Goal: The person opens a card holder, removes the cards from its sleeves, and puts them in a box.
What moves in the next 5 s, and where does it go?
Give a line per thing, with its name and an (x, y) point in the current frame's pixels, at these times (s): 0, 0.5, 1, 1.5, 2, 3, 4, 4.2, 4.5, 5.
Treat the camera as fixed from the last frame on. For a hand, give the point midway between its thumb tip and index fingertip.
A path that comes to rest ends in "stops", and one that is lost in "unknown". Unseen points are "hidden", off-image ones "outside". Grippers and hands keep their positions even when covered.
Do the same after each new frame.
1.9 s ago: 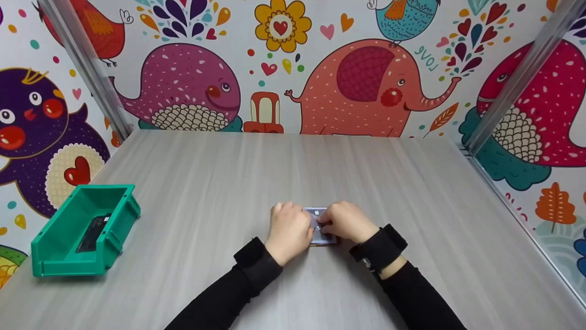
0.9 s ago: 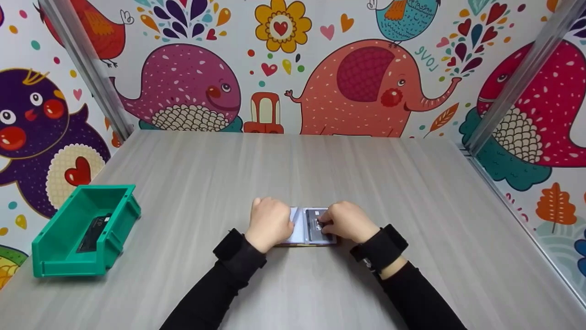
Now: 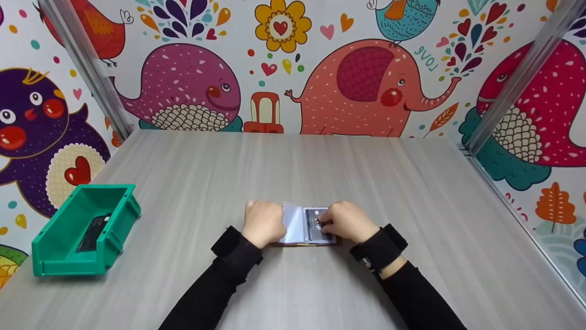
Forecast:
right hand: (323, 234) (323, 234) (321, 233) (320, 232) (320, 232) (330, 223) stops

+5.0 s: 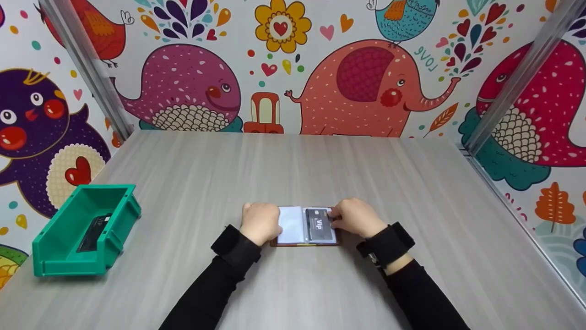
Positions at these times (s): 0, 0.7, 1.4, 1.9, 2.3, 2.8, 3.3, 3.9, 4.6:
left hand: (276, 231) (285, 228) (301, 225) stops

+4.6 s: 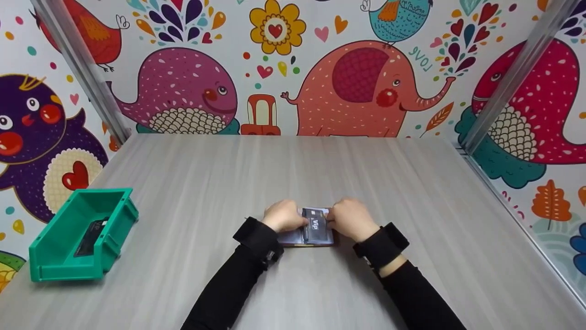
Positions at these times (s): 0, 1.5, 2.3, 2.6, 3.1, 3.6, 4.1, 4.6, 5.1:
black VIP card: (314, 225) (299, 224) (297, 223) (296, 223) (292, 218) (288, 215) (274, 213) (251, 206) (227, 202)
left hand: (302, 226) (288, 223) (285, 224) (284, 223) (281, 218) (276, 217) (259, 213) (236, 211) (213, 207)

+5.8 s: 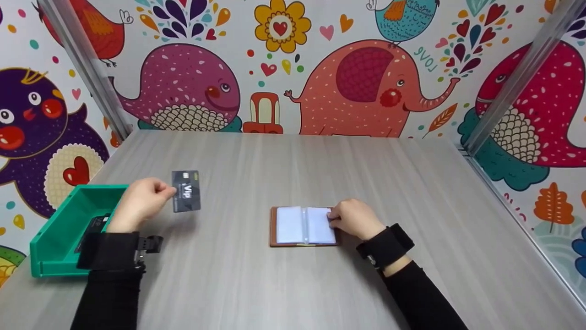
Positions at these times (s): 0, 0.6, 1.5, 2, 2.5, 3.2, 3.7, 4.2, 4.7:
black VIP card: (186, 191) (147, 185) (89, 192) (94, 233) stops
left hand: (172, 197) (130, 192) (66, 206) (67, 218) (76, 215) (94, 205) (117, 196) (163, 192) (209, 194)

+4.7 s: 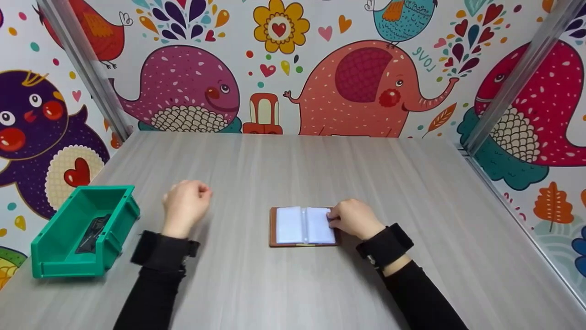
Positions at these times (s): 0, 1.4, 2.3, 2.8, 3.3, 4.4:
left hand: (208, 195) (277, 223) (275, 232) stops
right hand: (329, 226) (329, 227) (327, 222) (327, 219) (326, 222) (318, 233)

